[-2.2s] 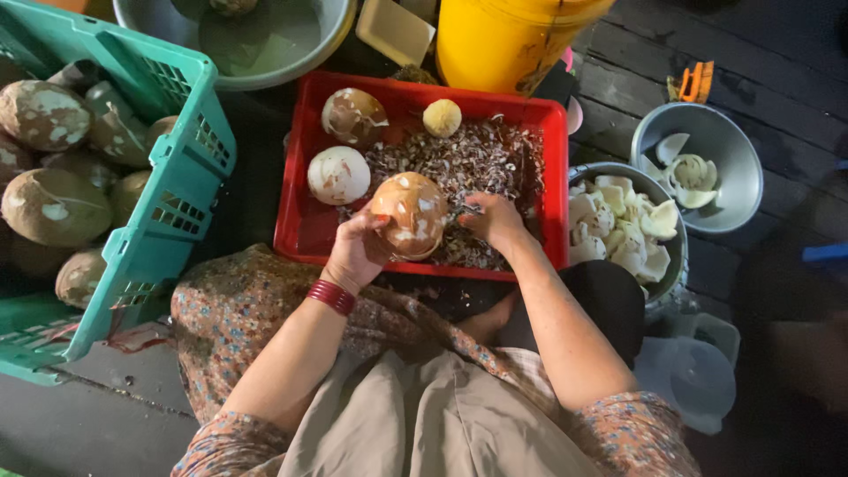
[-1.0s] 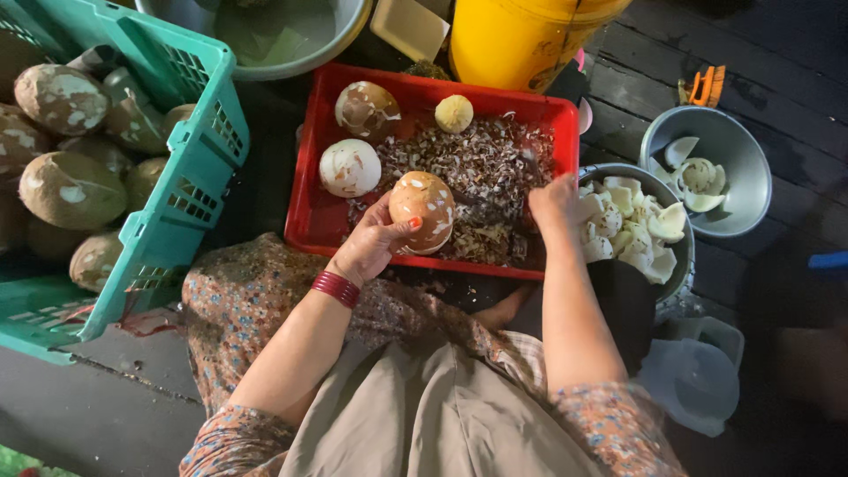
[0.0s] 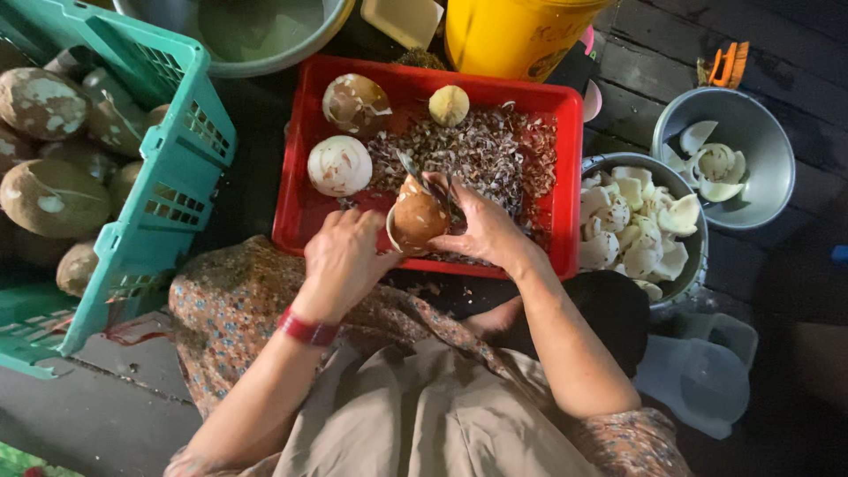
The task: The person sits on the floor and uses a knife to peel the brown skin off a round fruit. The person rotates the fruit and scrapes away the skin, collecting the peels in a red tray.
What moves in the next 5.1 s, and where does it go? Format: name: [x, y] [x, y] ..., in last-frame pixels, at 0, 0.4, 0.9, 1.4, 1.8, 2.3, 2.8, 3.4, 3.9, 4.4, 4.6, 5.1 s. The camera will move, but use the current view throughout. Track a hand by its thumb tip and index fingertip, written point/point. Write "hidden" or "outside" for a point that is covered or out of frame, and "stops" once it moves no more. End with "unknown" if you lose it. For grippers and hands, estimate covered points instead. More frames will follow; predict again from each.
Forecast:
brown-skinned coconut piece: [417, 220] [418, 223] [415, 219] [412, 217] [414, 217] [413, 216] [422, 213] [414, 207] [417, 200] [418, 201] [420, 198] [409, 205]
knife with wooden handle: [424, 182] [420, 182] [427, 187] [417, 180] [416, 179] [417, 178] [450, 186] [432, 183] [413, 215] [422, 216] [420, 205] [445, 180]
left hand: [394, 260]/[377, 229] [475, 337]/[502, 304] [530, 281]/[540, 263] [545, 312]/[557, 293] [537, 308]/[537, 295] [509, 320]/[505, 314] [423, 219]/[423, 195] [417, 220]/[412, 177] [425, 234]/[424, 197] [431, 235]/[426, 202] [433, 230]/[427, 195] [417, 228]/[415, 185]
right hand: [425, 249]/[426, 174] [431, 247]/[448, 172] [427, 242]/[434, 168] [423, 239]/[430, 165] [425, 238]/[430, 165] [427, 240]/[433, 168] [458, 205]/[455, 162] [444, 207]/[447, 173] [415, 237]/[448, 173] [418, 234]/[444, 175] [418, 226]/[446, 177] [443, 201]/[466, 159]

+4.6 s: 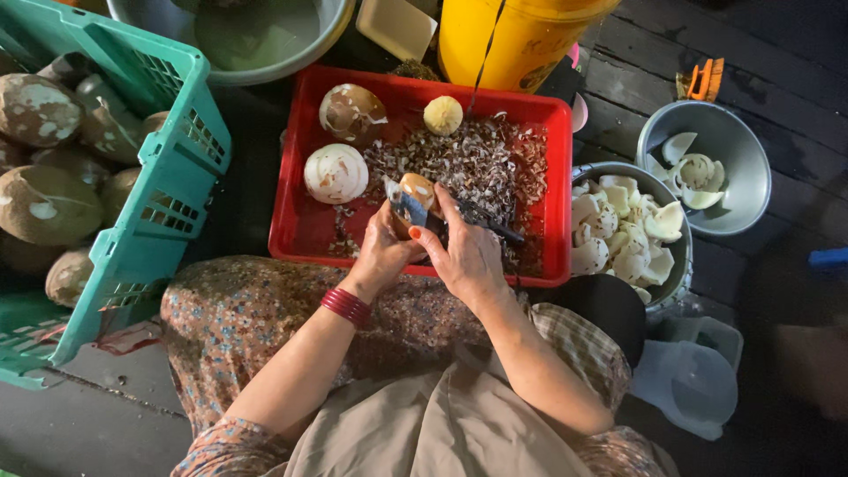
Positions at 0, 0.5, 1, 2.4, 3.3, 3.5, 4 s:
knife with wooden handle: [415, 211] [440, 186] [414, 225] [411, 196] [416, 222] [414, 221] [424, 171]
left hand: [428, 236]/[421, 201] [412, 234]/[410, 192] [419, 242]/[421, 214] [427, 239]/[425, 208] [425, 242]/[426, 220] [423, 238]/[422, 215] [433, 248]/[429, 217]
right hand: [413, 231]/[441, 183] [438, 207]/[460, 166] [416, 243]/[442, 182] [418, 211]/[436, 194] [416, 240]/[446, 187] [415, 239]/[442, 187] [419, 195]/[443, 193]

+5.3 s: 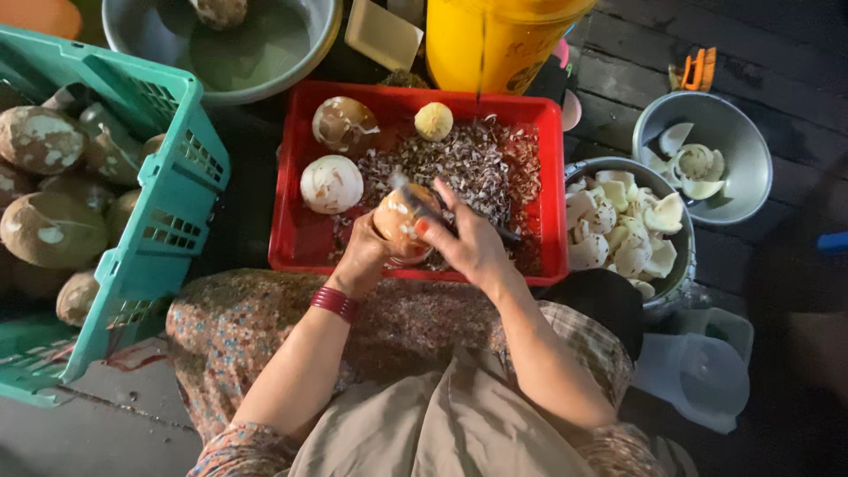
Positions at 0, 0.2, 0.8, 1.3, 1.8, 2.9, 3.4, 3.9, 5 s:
knife with wooden handle: [423, 207] [407, 226] [405, 212] [414, 227] [420, 181] [439, 203] [457, 237] [433, 202] [454, 234]
left hand: [418, 247]/[412, 214] [419, 248]/[413, 220] [425, 243]/[423, 226] [424, 249]/[423, 229] [435, 254]/[432, 229] [422, 255]/[424, 232] [430, 262]/[428, 234] [403, 248]/[408, 224] [423, 244]/[423, 225]
right hand: [420, 228]/[438, 188] [408, 245]/[437, 187] [413, 231]/[438, 190] [419, 241]/[443, 192] [426, 196]/[435, 190] [437, 220]/[448, 180] [443, 189]/[430, 210] [429, 211]/[419, 200] [435, 178]/[435, 194]

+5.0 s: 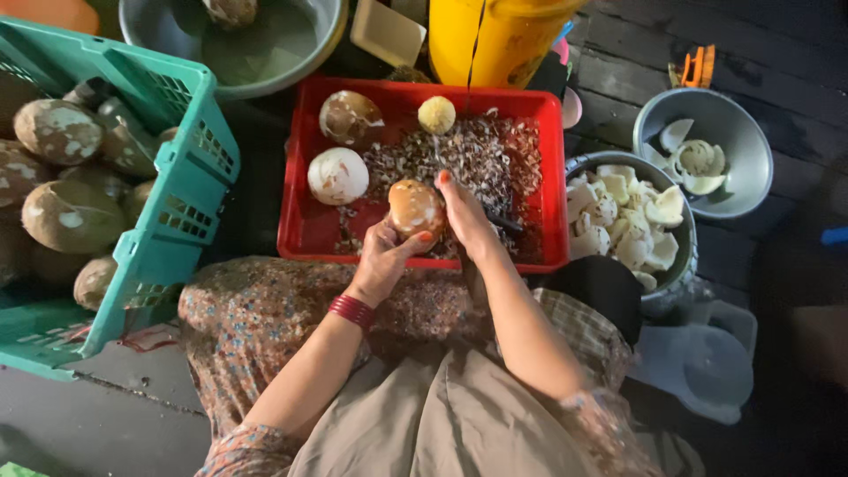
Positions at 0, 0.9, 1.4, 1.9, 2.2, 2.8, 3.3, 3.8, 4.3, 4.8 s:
brown-skinned coconut piece: [416, 212] [415, 204] [407, 216] [404, 210] [404, 209] [401, 216] [406, 215] [395, 211] [411, 215] [398, 214]
knife with wooden handle: [457, 225] [413, 205] [466, 240] [408, 211] [408, 207] [433, 190] [444, 200] [404, 219] [449, 197] [403, 217]
left hand: [427, 233]/[427, 215] [426, 231]/[423, 221] [404, 224]/[410, 208] [403, 226]/[410, 213] [402, 219]/[411, 211] [391, 218]/[396, 197] [403, 224]/[407, 208] [389, 216]/[393, 194] [408, 223]/[404, 195] [381, 209]/[389, 191]
right hand: [439, 169]/[439, 187] [417, 216]/[445, 193] [445, 196]/[435, 190] [409, 230]/[439, 189] [408, 223]/[433, 191] [438, 207]/[443, 185] [439, 190]/[441, 200] [405, 233]/[430, 188] [436, 174]/[438, 190] [409, 232]/[434, 191]

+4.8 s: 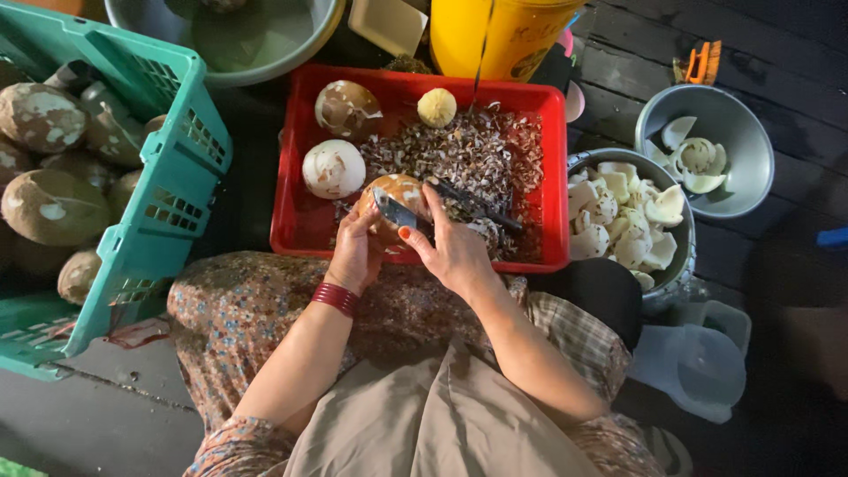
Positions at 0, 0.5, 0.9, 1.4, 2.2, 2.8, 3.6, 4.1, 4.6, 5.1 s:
brown-skinned coconut piece: [395, 211] [399, 211] [394, 209] [401, 209] [403, 209] [406, 209] stops
knife with wooden handle: [400, 213] [460, 247] [424, 192] [406, 211] [472, 247] [414, 195] [430, 190] [444, 216] [408, 208] [431, 178]
left hand: [378, 205]/[386, 186] [381, 206]/[385, 188] [386, 209]/[386, 185] [414, 223]/[407, 186] [413, 228]/[407, 184] [429, 233]/[418, 201] [429, 236]/[422, 208] [421, 239]/[420, 200] [425, 237]/[415, 214] [430, 234]/[418, 209]
right hand: [405, 230]/[432, 187] [451, 179]/[440, 185] [428, 201]/[427, 201] [413, 224]/[431, 177] [458, 183]/[447, 189] [417, 213]/[429, 173] [432, 199]/[434, 188] [438, 199]/[432, 187] [410, 229]/[435, 181] [422, 187]/[441, 174]

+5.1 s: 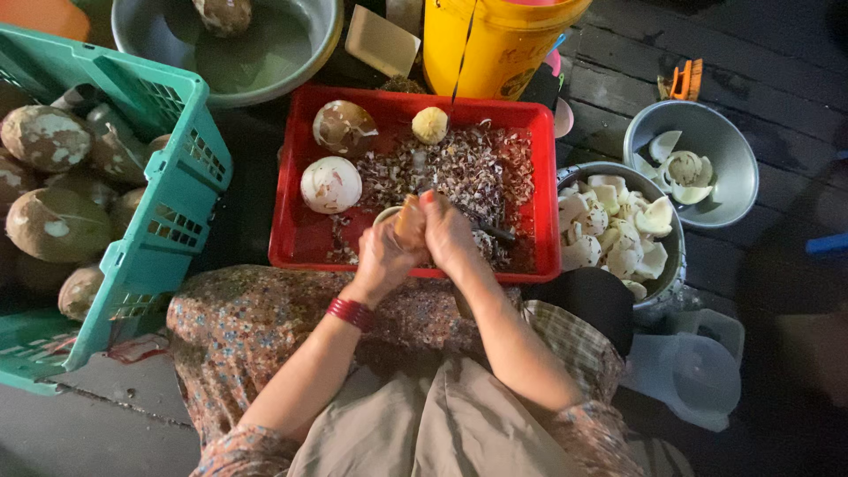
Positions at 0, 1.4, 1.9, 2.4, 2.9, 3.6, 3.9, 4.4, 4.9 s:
knife with wooden handle: [427, 192] [442, 250] [402, 227] [398, 233] [397, 215] [399, 229] [399, 219] [454, 246] [399, 223]
right hand: [418, 202]/[437, 189] [432, 212]/[416, 213] [403, 248]/[429, 196] [401, 252]/[431, 194] [398, 232]/[428, 196] [406, 248]/[437, 203] [399, 237]/[432, 193] [435, 205]/[433, 204] [401, 239]/[432, 190]

